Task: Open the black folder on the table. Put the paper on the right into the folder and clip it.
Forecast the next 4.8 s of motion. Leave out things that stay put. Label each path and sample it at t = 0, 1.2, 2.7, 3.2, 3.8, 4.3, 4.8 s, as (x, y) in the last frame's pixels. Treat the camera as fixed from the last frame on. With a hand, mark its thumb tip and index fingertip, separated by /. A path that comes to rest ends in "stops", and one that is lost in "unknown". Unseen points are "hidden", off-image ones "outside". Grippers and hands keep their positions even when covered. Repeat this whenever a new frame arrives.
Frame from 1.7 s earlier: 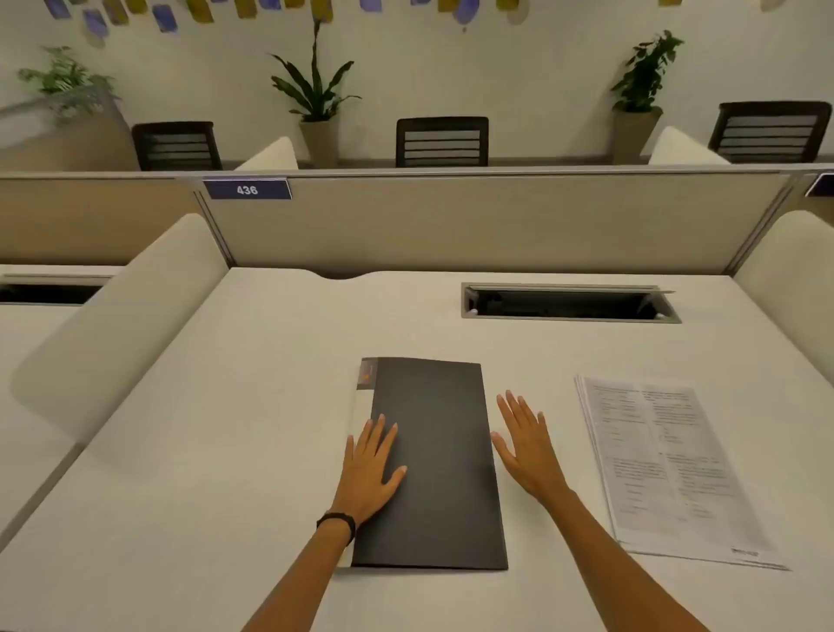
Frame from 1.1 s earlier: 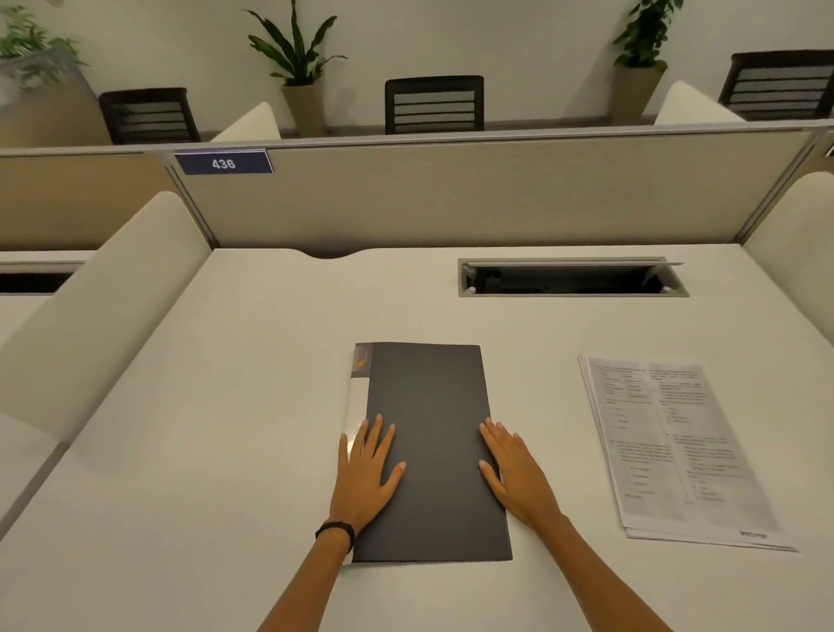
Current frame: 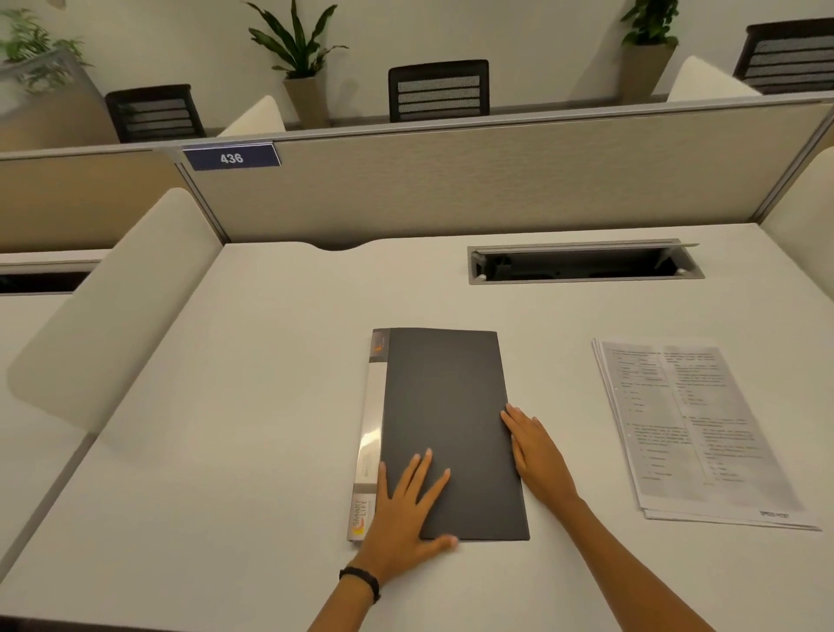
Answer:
black clip folder: (440, 433) (402, 424) (374, 424) (382, 432) stops
left hand: (459, 532)/(443, 472) (319, 492)/(322, 471) (396, 422)/(369, 390) (416, 438)/(384, 407) (434, 428)/(412, 398) (411, 410)/(393, 384) (391, 438)/(379, 397)
right hand: (511, 437)/(505, 410) (504, 443)/(499, 416) (504, 441)/(499, 414) (519, 444)/(513, 428) (604, 422)/(604, 407) (587, 428)/(583, 410) (501, 440)/(495, 418)

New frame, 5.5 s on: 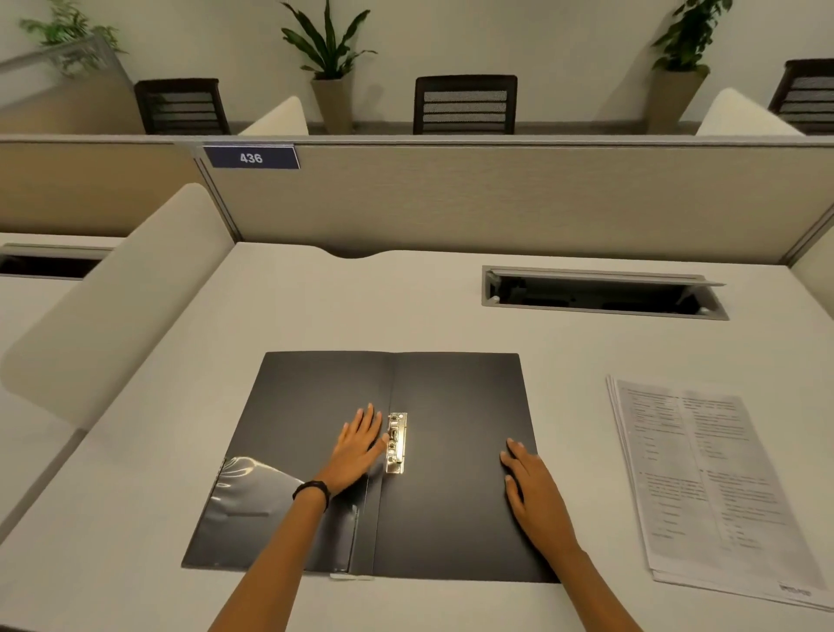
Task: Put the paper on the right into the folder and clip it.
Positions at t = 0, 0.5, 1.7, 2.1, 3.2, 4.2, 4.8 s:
stack of printed papers: (714, 486) (714, 486) (714, 486) (714, 486) (714, 488) (684, 501) (508, 481)
left hand: (392, 432)/(373, 407) (389, 443)/(375, 410) (523, 410)/(527, 394) (634, 470)/(614, 437) (663, 474)/(644, 449) (628, 481)/(623, 448) (446, 478)/(438, 461)
right hand: (505, 478)/(502, 449) (503, 482)/(504, 451) (588, 474)/(589, 445) (773, 547)/(776, 517) (757, 563)/(749, 523) (756, 548)/(760, 533) (575, 487)/(572, 469)

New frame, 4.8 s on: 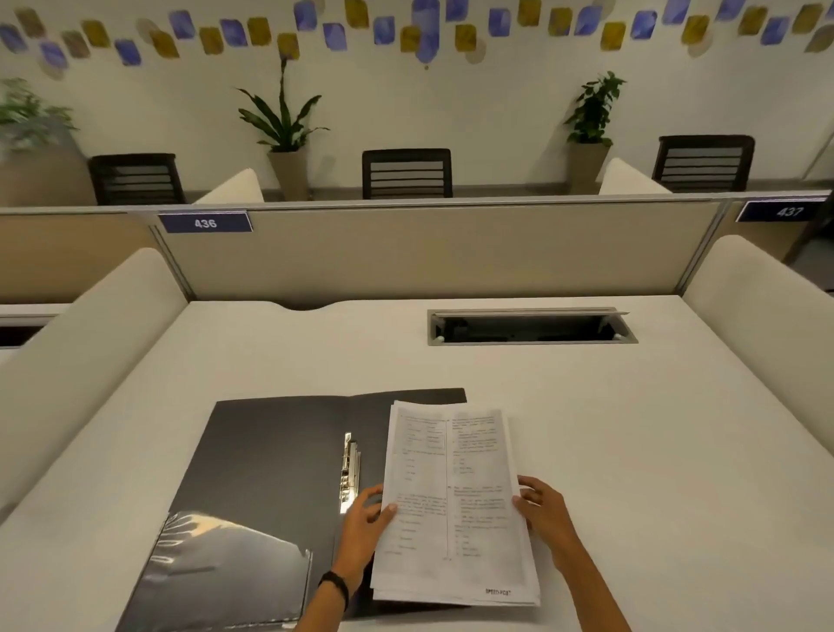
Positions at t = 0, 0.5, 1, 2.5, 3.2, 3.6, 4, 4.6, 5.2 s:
stack of printed papers: (452, 500) (416, 493) (419, 489) (411, 482) (412, 478) (412, 477) (411, 478) stops
left hand: (396, 507)/(389, 492) (353, 514)/(356, 510) (354, 506)/(357, 515) (358, 428)/(343, 417) (359, 425)/(361, 413) (370, 415)/(372, 399) (378, 413)/(381, 399) (379, 409)/(386, 402) (350, 418)/(352, 402)
right hand: (515, 501)/(510, 484) (477, 488)/(477, 470) (478, 480)/(479, 465) (463, 454)/(467, 443) (460, 414)/(461, 417) (445, 432)/(441, 419) (385, 568)/(376, 531) (372, 584)/(356, 562) (445, 487)/(450, 456)

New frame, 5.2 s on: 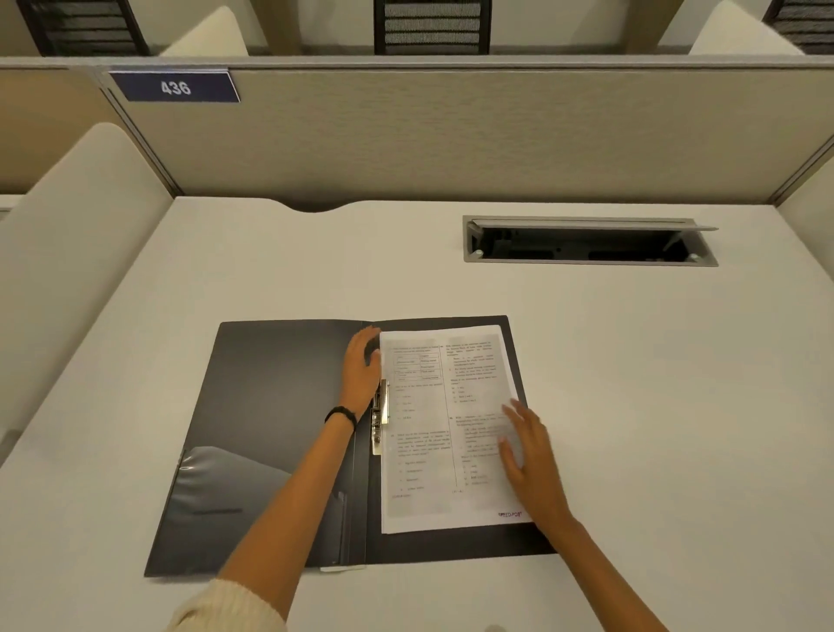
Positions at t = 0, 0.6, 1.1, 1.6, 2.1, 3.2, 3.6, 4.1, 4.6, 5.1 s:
stack of printed papers: (452, 425) (454, 426) (455, 431) (459, 434) (457, 430) (471, 428) (469, 426) stops
left hand: (379, 352)/(380, 332) (394, 467)/(374, 434) (384, 477)/(376, 449) (387, 478)/(375, 451) (385, 479)/(374, 450) (408, 479)/(390, 448) (391, 420)/(370, 392) (405, 347)/(410, 333) (413, 334)/(422, 326) (412, 334)/(422, 327)
right hand: (494, 438)/(500, 403) (522, 452)/(527, 427) (550, 454)/(525, 434) (546, 457)/(518, 438) (551, 446)/(528, 435) (544, 450)/(533, 442) (538, 409)/(533, 401) (511, 369)/(514, 354) (425, 535)/(405, 488) (424, 526)/(406, 482)

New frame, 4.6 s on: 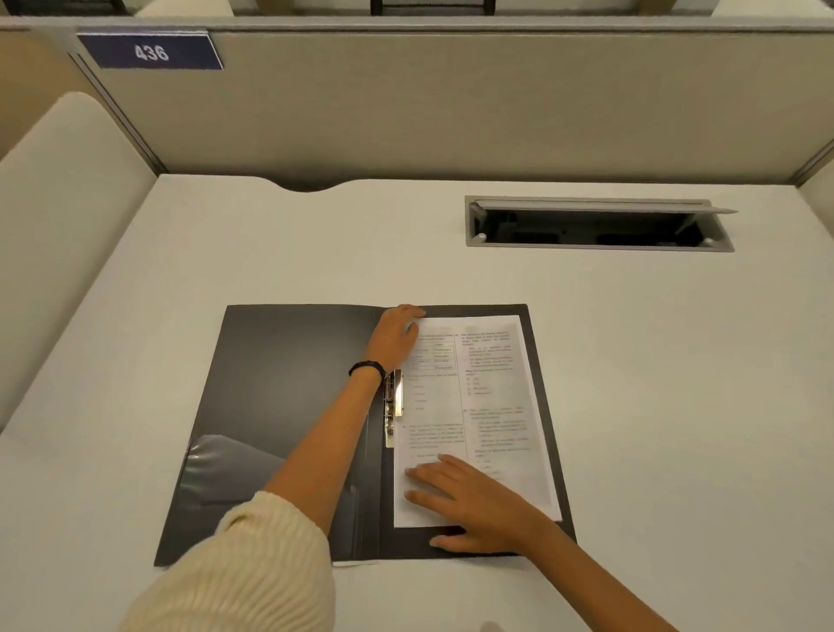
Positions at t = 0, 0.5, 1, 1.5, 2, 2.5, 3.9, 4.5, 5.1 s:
stack of printed papers: (469, 416) (470, 415) (468, 420) (469, 424) (470, 428) (470, 427) (469, 421) (474, 425) (477, 433)
left hand: (412, 324)/(422, 315) (411, 324)/(422, 317) (391, 340)/(398, 334) (392, 354)/(403, 347) (381, 397)/(389, 387) (385, 421)/(382, 409) (397, 442)/(362, 423) (354, 426)/(346, 442) (223, 454)/(212, 448)
right hand: (425, 535)/(404, 486) (423, 526)/(405, 480) (466, 445)/(461, 411) (470, 446)/(460, 416) (469, 445)/(461, 418) (469, 446)/(463, 418) (469, 444)/(463, 414) (465, 446)/(457, 412) (483, 465)/(477, 426)

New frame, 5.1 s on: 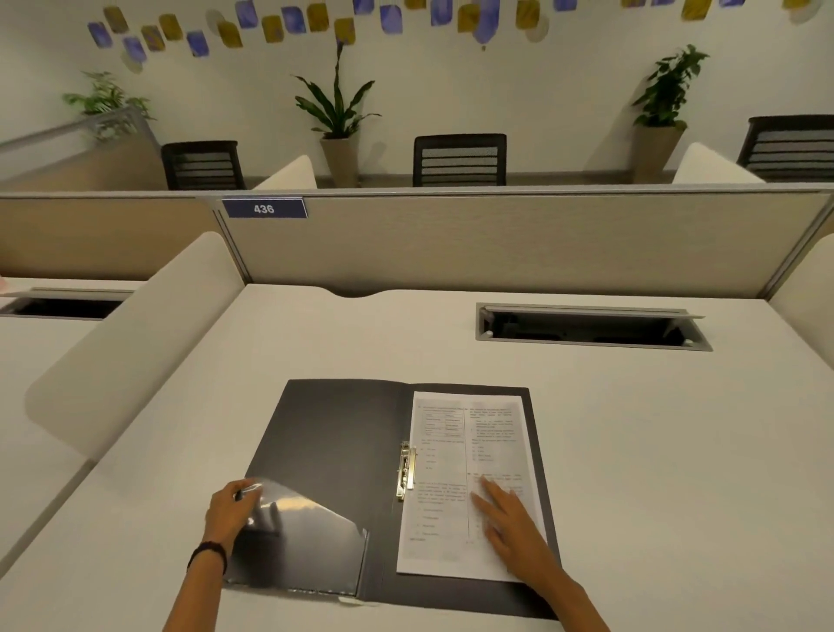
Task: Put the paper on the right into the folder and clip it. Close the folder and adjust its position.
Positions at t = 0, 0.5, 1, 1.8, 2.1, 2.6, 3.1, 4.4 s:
black clip folder: (394, 491) (388, 485) (458, 502) (472, 492) (471, 490) (473, 489) (469, 475) (407, 412)
left hand: (260, 494)/(251, 490) (230, 447)/(233, 438) (385, 434)/(405, 412) (437, 512)/(440, 484) (427, 519)/(410, 484) (405, 525)/(394, 521) (389, 511)/(390, 492) (338, 429)/(337, 421)
right hand: (481, 523)/(476, 484) (485, 502)/(475, 478) (503, 462)/(488, 431) (519, 560)/(517, 521) (521, 565)/(518, 523) (527, 555)/(526, 518) (542, 525)/(558, 500) (467, 424)/(467, 406)

